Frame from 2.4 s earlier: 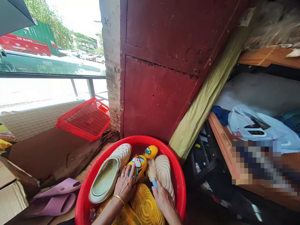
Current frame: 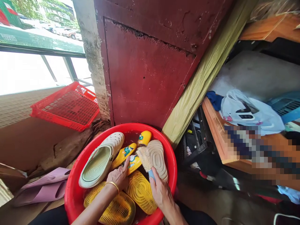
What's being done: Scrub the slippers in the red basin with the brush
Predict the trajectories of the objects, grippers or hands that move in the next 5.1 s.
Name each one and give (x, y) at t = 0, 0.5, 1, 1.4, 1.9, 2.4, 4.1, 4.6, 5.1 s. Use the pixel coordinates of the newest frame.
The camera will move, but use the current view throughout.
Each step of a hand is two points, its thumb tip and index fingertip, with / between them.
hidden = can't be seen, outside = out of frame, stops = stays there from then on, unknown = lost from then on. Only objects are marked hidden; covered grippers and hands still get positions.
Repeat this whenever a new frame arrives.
scrub brush with blue handle: (146, 161) (146, 156) (146, 151) (139, 158) (132, 166) (149, 152) (131, 169) (148, 151) (156, 164)
small yellow slipper with teal trim: (134, 164) (136, 163) (131, 159) (125, 155) (123, 153) (135, 166) hidden (135, 163) (132, 176)
small yellow slipper with teal trim: (141, 191) (141, 191) (141, 191) (141, 191) (141, 191) (141, 191) (141, 191) (141, 191) (145, 186)
left hand: (124, 177)/(128, 158) (131, 175)/(130, 158) (127, 155)/(131, 155) (115, 153)/(126, 154) (119, 152)/(125, 152) (131, 164)/(131, 161) unknown

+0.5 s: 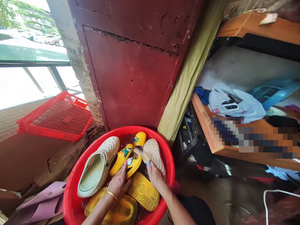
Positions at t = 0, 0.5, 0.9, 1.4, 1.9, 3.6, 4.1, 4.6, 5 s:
scrub brush with blue handle: (142, 157) (142, 152) (135, 160) (130, 169) (145, 152) (128, 172) (144, 151) (152, 163) (159, 154)
small yellow slipper with teal trim: (133, 165) (127, 163) (121, 159) (118, 158) (131, 168) hidden (132, 165) (129, 178) (129, 178)
small yellow slipper with teal trim: (143, 191) (143, 191) (143, 191) (143, 191) (143, 191) (143, 191) (143, 191) (146, 187) (148, 164)
left hand: (130, 178)/(128, 161) (123, 159)/(128, 158) (111, 158)/(122, 158) (115, 157)/(121, 156) (127, 167)/(128, 165) unknown

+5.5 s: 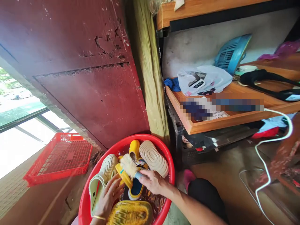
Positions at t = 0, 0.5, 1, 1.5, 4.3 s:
scrub brush with blue handle: (130, 167) (138, 162) (139, 162) (129, 177) hidden
small yellow slipper with teal trim: (124, 175) (118, 176) (116, 179) (107, 177) (92, 188)
left hand: (118, 180)/(122, 173) (128, 183)/(123, 173) (129, 190)/(127, 175) (124, 183)/(126, 178) (124, 176)/(130, 176)
right hand: (139, 181)/(137, 184) (146, 171)/(145, 169) (145, 171)/(145, 166) (143, 187)/(140, 179) unknown

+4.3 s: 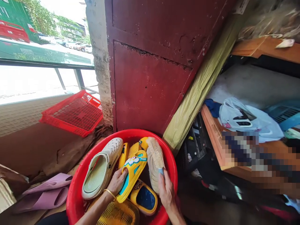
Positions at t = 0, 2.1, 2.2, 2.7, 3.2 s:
small yellow slipper with teal trim: (132, 174) (120, 157) (126, 152) stops
yellow slipper with blue insole: (143, 196) (143, 196) (143, 196) (144, 195) (135, 171)
left hand: (132, 169)/(135, 171) (127, 163)/(126, 161) (127, 162)/(123, 156) (138, 202)/(139, 178) (136, 186)/(139, 165)

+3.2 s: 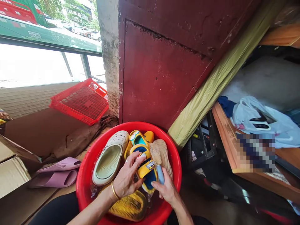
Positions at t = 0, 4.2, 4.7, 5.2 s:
scrub brush with blue handle: (157, 160) (135, 163) (137, 160) (171, 153)
yellow slipper with blue insole: (144, 166) hidden hidden (145, 152)
right hand: (154, 181)/(158, 169) (145, 191)/(145, 182) (137, 188)/(141, 178) (171, 172)/(169, 170)

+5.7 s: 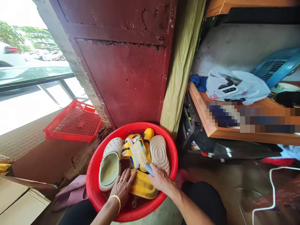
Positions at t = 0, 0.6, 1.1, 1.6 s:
scrub brush with blue handle: (140, 156) (142, 151) (149, 141) (138, 149)
larger yellow slipper with blue insole: (140, 184) (135, 169) (128, 156) (131, 151)
left hand: (125, 194)/(135, 173) (130, 165)/(130, 157) (134, 161)/(138, 155) (132, 164)/(132, 158)
right hand: (150, 176)/(147, 171) (148, 173)/(149, 167) (148, 158)/(147, 157) (149, 164)/(148, 155)

